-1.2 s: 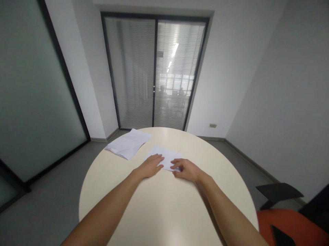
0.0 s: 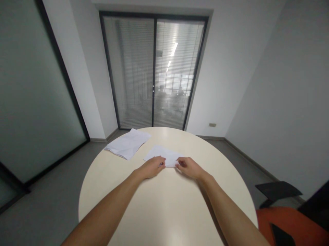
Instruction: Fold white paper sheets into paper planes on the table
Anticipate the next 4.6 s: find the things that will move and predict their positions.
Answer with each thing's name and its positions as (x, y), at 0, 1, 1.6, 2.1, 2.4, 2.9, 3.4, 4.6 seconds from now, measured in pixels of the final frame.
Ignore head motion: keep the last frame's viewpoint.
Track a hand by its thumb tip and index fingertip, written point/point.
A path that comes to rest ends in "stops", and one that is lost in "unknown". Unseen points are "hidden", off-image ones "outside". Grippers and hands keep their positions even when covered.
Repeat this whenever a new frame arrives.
left hand: (165, 166)/(166, 167) (166, 165)/(167, 164) (163, 163)/(163, 165) (163, 164)/(167, 157) (163, 164)/(168, 161) stops
right hand: (176, 166)/(177, 168) (174, 160)/(175, 163) (177, 159)/(175, 156) (175, 160)/(172, 157) (175, 160)/(171, 157) (174, 161)/(171, 159) (174, 163)/(170, 160) (170, 167)/(166, 160)

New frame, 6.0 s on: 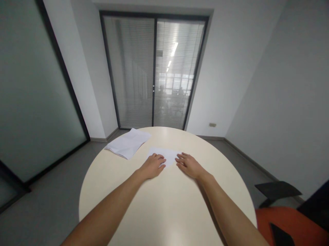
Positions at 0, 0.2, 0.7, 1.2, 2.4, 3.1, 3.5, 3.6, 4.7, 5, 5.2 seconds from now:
left hand: (165, 165)/(167, 162) (165, 165)/(167, 162) (164, 164)/(167, 163) (164, 166)/(167, 162) (168, 172)/(170, 163) (163, 169)/(169, 163) (165, 170)/(168, 162) stops
right hand: (177, 164)/(173, 161) (174, 164)/(171, 163) (171, 174)/(166, 173) (177, 161)/(175, 159) (173, 167)/(173, 158) (173, 169)/(173, 156) unknown

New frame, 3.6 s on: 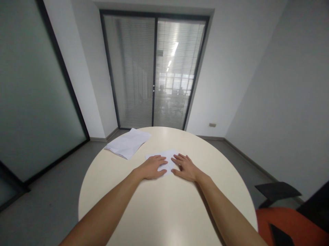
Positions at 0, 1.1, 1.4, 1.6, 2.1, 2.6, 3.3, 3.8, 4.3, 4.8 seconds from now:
left hand: (166, 172)/(168, 163) (165, 173)/(167, 168) (165, 172)/(168, 168) (165, 172)/(168, 167) (168, 171)/(172, 171) (168, 173)/(172, 170) (165, 169)/(167, 166) (163, 169)/(167, 166) (163, 166)/(167, 166) (164, 164)/(166, 165)
right hand: (172, 171)/(171, 159) (176, 166)/(176, 159) (178, 162)/(176, 160) (180, 160)/(178, 161) (177, 162)/(174, 161) (176, 162)/(173, 159) (173, 168)/(170, 164) (174, 168)/(171, 167) (171, 169)/(165, 165) (171, 169)/(166, 166)

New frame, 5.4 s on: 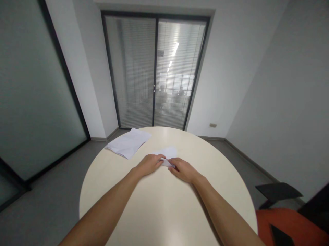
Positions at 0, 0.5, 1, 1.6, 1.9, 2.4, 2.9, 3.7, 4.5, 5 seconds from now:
left hand: (163, 161)/(166, 159) (161, 162)/(165, 150) (161, 163)/(168, 152) (163, 163)/(166, 159) (163, 163)/(166, 161) (164, 163)/(166, 161) (164, 165)/(165, 161) (156, 160)/(156, 151) (163, 164)/(159, 154) (167, 168)/(162, 157)
right hand: (170, 168)/(166, 164) (170, 167)/(166, 159) (171, 167)/(166, 157) (171, 167)/(166, 160) (170, 167)/(166, 163) stops

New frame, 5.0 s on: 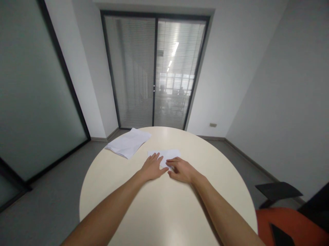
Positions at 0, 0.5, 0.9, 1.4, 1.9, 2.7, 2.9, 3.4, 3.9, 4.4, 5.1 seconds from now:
folded white paper sheet: (165, 157) (166, 158) (165, 158) (165, 158) (166, 158) (167, 159) (167, 159) (167, 159) (169, 163) (169, 166) (168, 162)
left hand: (168, 168)/(163, 157) (157, 160)/(154, 153) (155, 158)/(156, 152) (165, 165)/(163, 158) (166, 167)/(167, 160) (167, 169)/(169, 162) (168, 171)/(169, 162) (157, 160)/(162, 161) (162, 164)/(164, 159) (166, 174)/(166, 161) (166, 171)/(166, 164)
right hand: (170, 172)/(166, 166) (171, 174)/(166, 167) (170, 173)/(166, 167) (172, 166)/(170, 159) (171, 171)/(168, 163) (174, 165)/(172, 165) (174, 165)/(171, 161) (173, 167)/(171, 169) (173, 170)/(164, 164) (175, 167)/(169, 161) (174, 171)/(169, 163)

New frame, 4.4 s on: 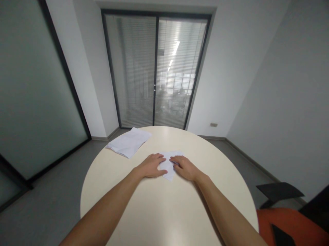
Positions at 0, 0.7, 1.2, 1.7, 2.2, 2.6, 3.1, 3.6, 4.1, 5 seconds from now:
left hand: (166, 173)/(166, 160) (166, 170)/(166, 163) (166, 165)/(166, 162) (164, 161)/(164, 163) (159, 161)/(164, 155) (159, 161)/(165, 155) (161, 160)/(165, 161) (155, 158)/(159, 159) (169, 168)/(170, 159) (166, 166)/(167, 159)
right hand: (175, 166)/(169, 160) (174, 171)/(169, 162) (173, 167)/(170, 163) (173, 161)/(172, 166) (179, 159)/(175, 156) (181, 160)/(175, 155) (174, 162)/(169, 156) (169, 169)/(168, 158) (168, 169)/(169, 156) (171, 167)/(172, 156)

